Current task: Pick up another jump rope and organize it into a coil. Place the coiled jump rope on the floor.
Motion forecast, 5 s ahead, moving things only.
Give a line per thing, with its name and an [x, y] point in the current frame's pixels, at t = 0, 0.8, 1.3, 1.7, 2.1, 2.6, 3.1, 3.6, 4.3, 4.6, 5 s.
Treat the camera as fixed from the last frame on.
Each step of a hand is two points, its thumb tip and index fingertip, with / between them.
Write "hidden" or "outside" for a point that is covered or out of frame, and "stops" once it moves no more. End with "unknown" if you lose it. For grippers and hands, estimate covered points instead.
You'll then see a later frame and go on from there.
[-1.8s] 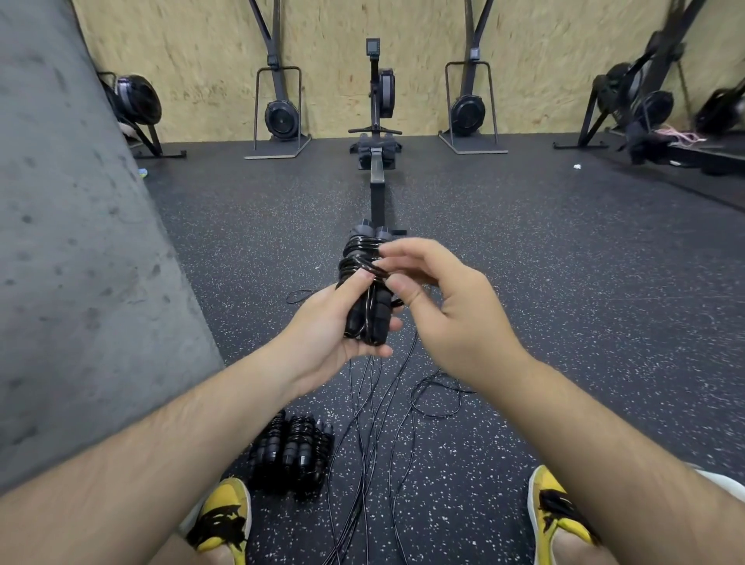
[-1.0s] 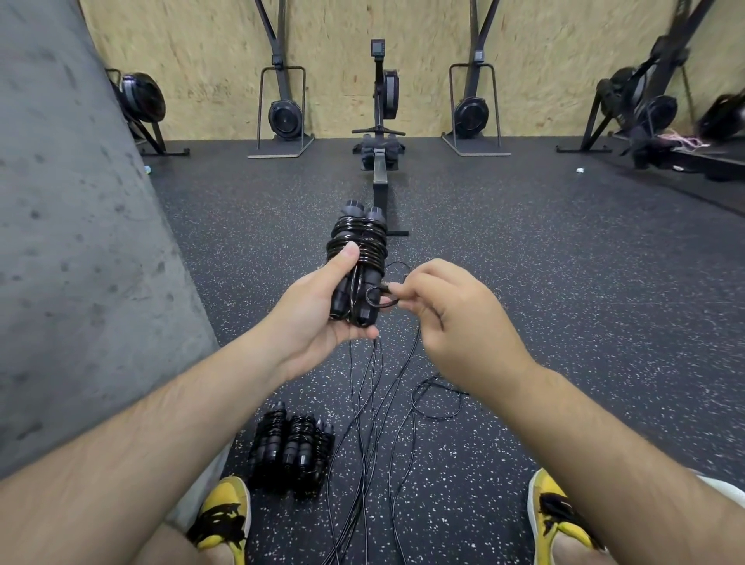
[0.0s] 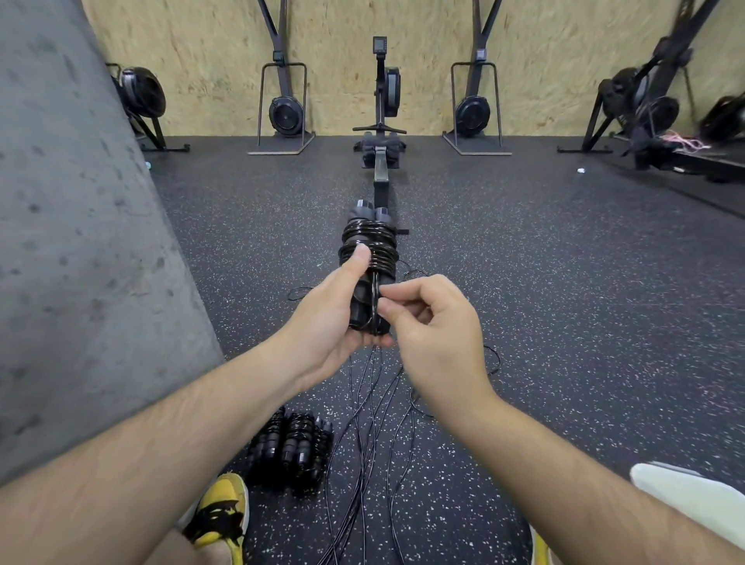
black jump rope: [370, 266] [344, 270] [318, 304] [284, 354] [292, 405] [289, 452] [285, 508] [282, 522] stops
black jump rope: [413, 422] [413, 422] [413, 422] [413, 422] [413, 422] [413, 422] [413, 422] [413, 422] [445, 453] [448, 465] [425, 427]
left hand: [365, 248]/[393, 278] [353, 266]/[374, 281] [304, 336]/[304, 300] [263, 383]/[268, 354] [277, 427]/[281, 404] [275, 461]/[272, 448] [273, 507]/[271, 511] [316, 519]/[322, 522] [414, 536]/[417, 545] [400, 478]/[404, 485] [438, 366]/[448, 388]
right hand: [381, 303]/[379, 296] [357, 300]/[350, 292] [299, 315]/[332, 301] [268, 379]/[283, 364] [287, 422]/[299, 406] [281, 467]/[299, 443] [279, 529]/[293, 516] [326, 520]/[326, 516] [417, 542]/[412, 555] [419, 477]/[412, 499] [434, 352]/[434, 373]

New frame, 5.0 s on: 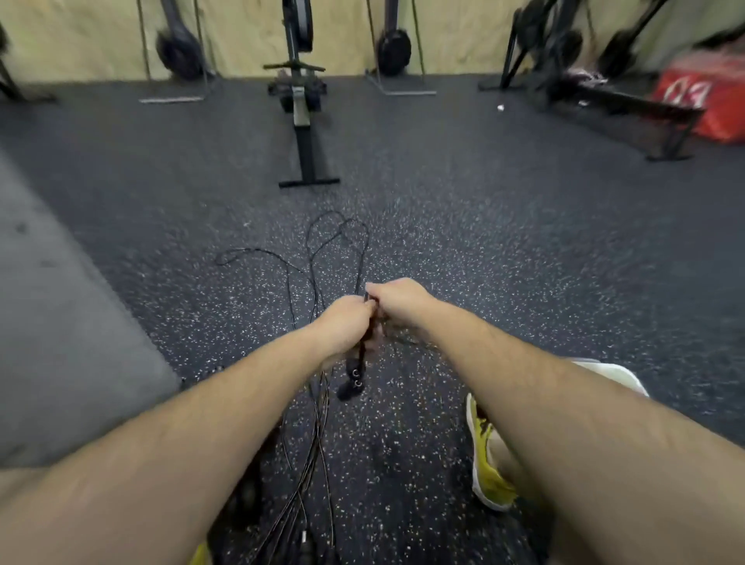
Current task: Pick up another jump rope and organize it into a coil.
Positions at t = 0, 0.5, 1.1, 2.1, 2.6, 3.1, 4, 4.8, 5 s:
black jump rope: [359, 355] [310, 384] [295, 370] [304, 374] [310, 434] [314, 433] [319, 404] [374, 384] [366, 383]
left hand: [373, 302]/[384, 321] [339, 253]/[343, 269] [329, 224]/[321, 256] [331, 195]/[337, 244] [331, 217]/[329, 251] [295, 195]/[289, 219] [331, 286]/[344, 288] [344, 281]/[346, 289] [349, 255]/[339, 268]
right hand: [368, 289]/[370, 309] [347, 264]/[349, 275] [324, 245]/[324, 260] [342, 238]/[351, 261] [332, 241]/[329, 250] [380, 221]/[377, 231] [340, 193]/[330, 215] [333, 196]/[323, 219] [354, 210]/[341, 222]

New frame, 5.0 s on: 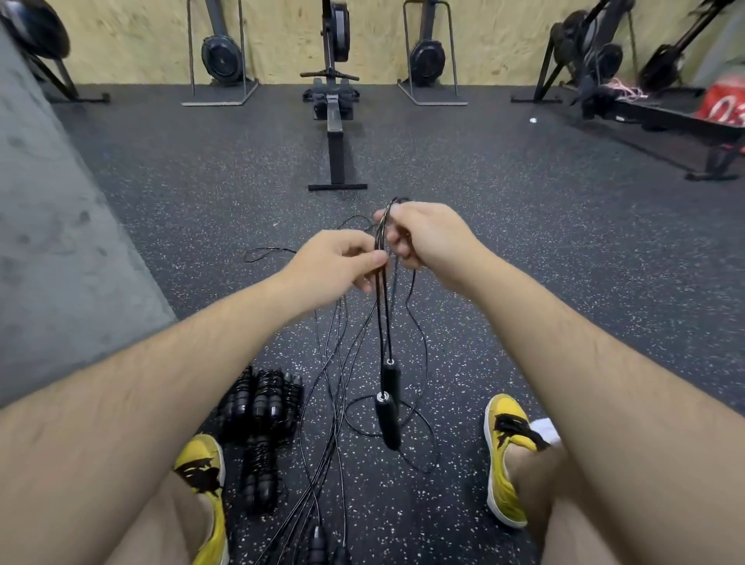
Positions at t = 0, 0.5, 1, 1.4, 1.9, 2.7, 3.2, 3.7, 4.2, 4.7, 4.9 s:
black jump rope: [389, 384] [370, 349] [364, 351] [371, 339] [356, 323] [352, 274] [372, 251] [360, 247] [355, 221] [294, 233] [278, 258]
left hand: [383, 257]/[373, 270] [377, 260]/[379, 264] [380, 261]/[384, 276] [363, 234]/[366, 249] [369, 233]/[372, 247] [348, 211]/[368, 231] [327, 237]/[305, 234] [339, 265]/[338, 235] [323, 247]/[315, 208] [302, 280]/[271, 220] [274, 304]/[248, 243]
right hand: [391, 214]/[378, 225] [371, 229]/[371, 250] [376, 216]/[378, 239] [365, 250]/[363, 255] [349, 250]/[358, 268] [327, 326]/[379, 226] [394, 277]/[401, 246] [377, 267]/[383, 228] [289, 285]/[302, 264] [280, 281]/[288, 304] [338, 248]/[332, 276]

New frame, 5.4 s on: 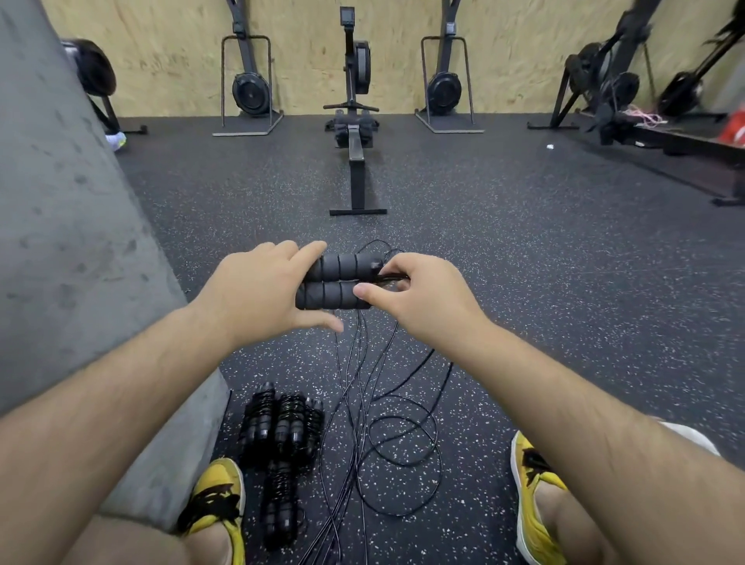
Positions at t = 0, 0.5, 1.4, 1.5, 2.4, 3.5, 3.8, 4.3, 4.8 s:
black jump rope: [333, 282] [366, 310] [389, 323] [399, 318] [407, 309] [386, 291] [355, 280] [395, 297] [362, 279]
left hand: [349, 325]/[320, 253] [372, 338]/[370, 283] [392, 351]/[384, 306] [405, 347]/[402, 297] [408, 350]/[413, 286] [375, 333]/[383, 277] [336, 312]/[341, 260] [380, 334]/[393, 275] [339, 309]/[346, 254]
right hand: [359, 284]/[380, 282] [413, 252]/[400, 255] [419, 285]/[423, 287] [422, 275]/[423, 282] [429, 275]/[432, 284] [407, 315]/[389, 320] [365, 322]/[374, 343] [419, 289]/[414, 298] [361, 354]/[374, 369]

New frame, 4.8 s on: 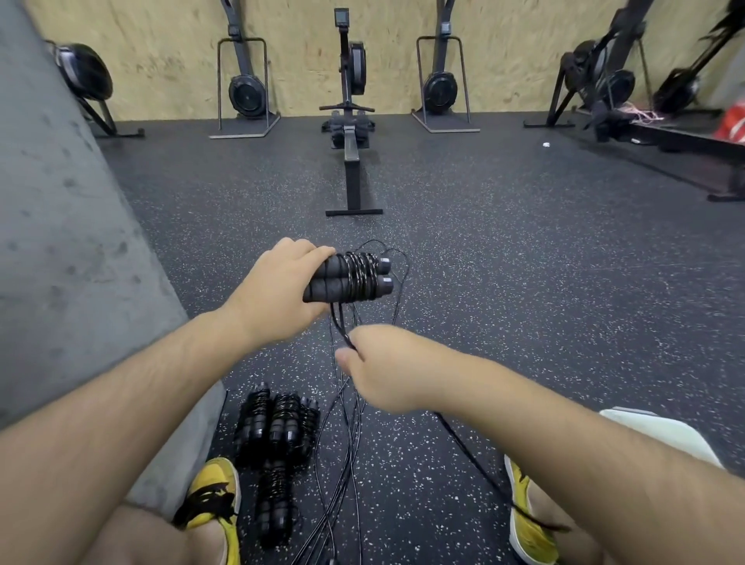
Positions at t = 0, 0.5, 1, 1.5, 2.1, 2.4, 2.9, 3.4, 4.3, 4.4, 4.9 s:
black jump rope: [347, 277] [394, 309] [342, 306] [402, 324] [346, 228] [335, 221] [341, 225] [346, 226] [352, 235] [352, 234] [365, 230]
left hand: [326, 307]/[333, 253] [368, 357]/[378, 294] [308, 325]/[319, 288] [374, 357]/[369, 293] [354, 234]/[337, 189] [338, 219]/[349, 194] [331, 212]/[346, 190] [336, 215]/[354, 197] [336, 211]/[364, 196] [335, 209]/[363, 195] [356, 217]/[370, 194]
right hand: [345, 350]/[359, 366] [402, 267]/[407, 284] [324, 364]/[338, 373] [388, 280]/[383, 286] [362, 267]/[358, 267] [338, 278]/[341, 255] [365, 271]/[346, 228] [350, 265]/[342, 219] [379, 253]/[380, 256] [382, 255]/[379, 256] [368, 249]/[370, 254]

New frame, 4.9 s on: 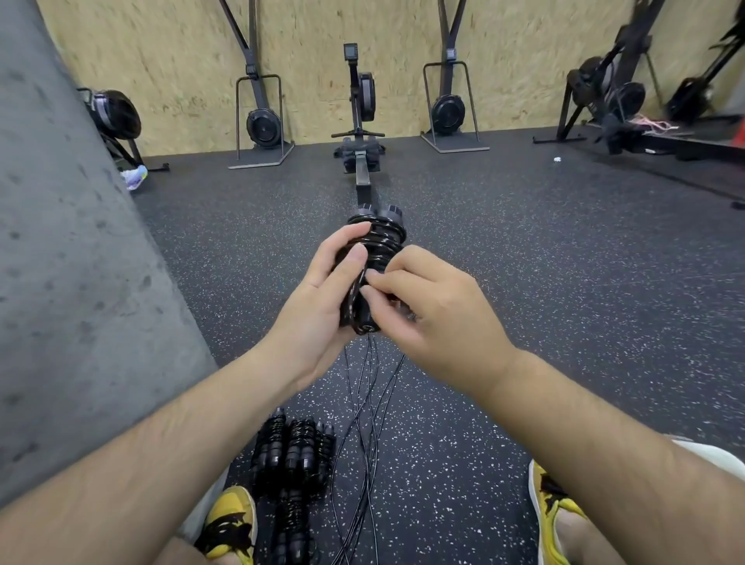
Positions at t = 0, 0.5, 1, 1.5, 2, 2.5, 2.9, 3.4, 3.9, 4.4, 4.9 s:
black jump rope: [371, 263] [357, 264] [342, 265] [343, 268] [351, 269] [357, 266] [354, 262] [368, 262] stops
left hand: [362, 251]/[376, 229] [353, 252]/[359, 228] [345, 260]/[346, 228] [341, 258]/[346, 231] [341, 251]/[354, 230] [347, 283]/[362, 233] [342, 274]/[355, 225] [360, 266]/[368, 226] [354, 272]/[375, 228] [359, 263]/[380, 225] [361, 265]/[367, 245]
right hand: [374, 283]/[377, 286] [370, 292]/[368, 282] [351, 304]/[346, 302] [361, 313]/[349, 282] [359, 297]/[359, 282] [370, 287]/[379, 297] [373, 283]/[370, 274] [379, 282]/[392, 292] [381, 278]/[397, 295] [382, 272]/[400, 287] [378, 273]/[402, 284]

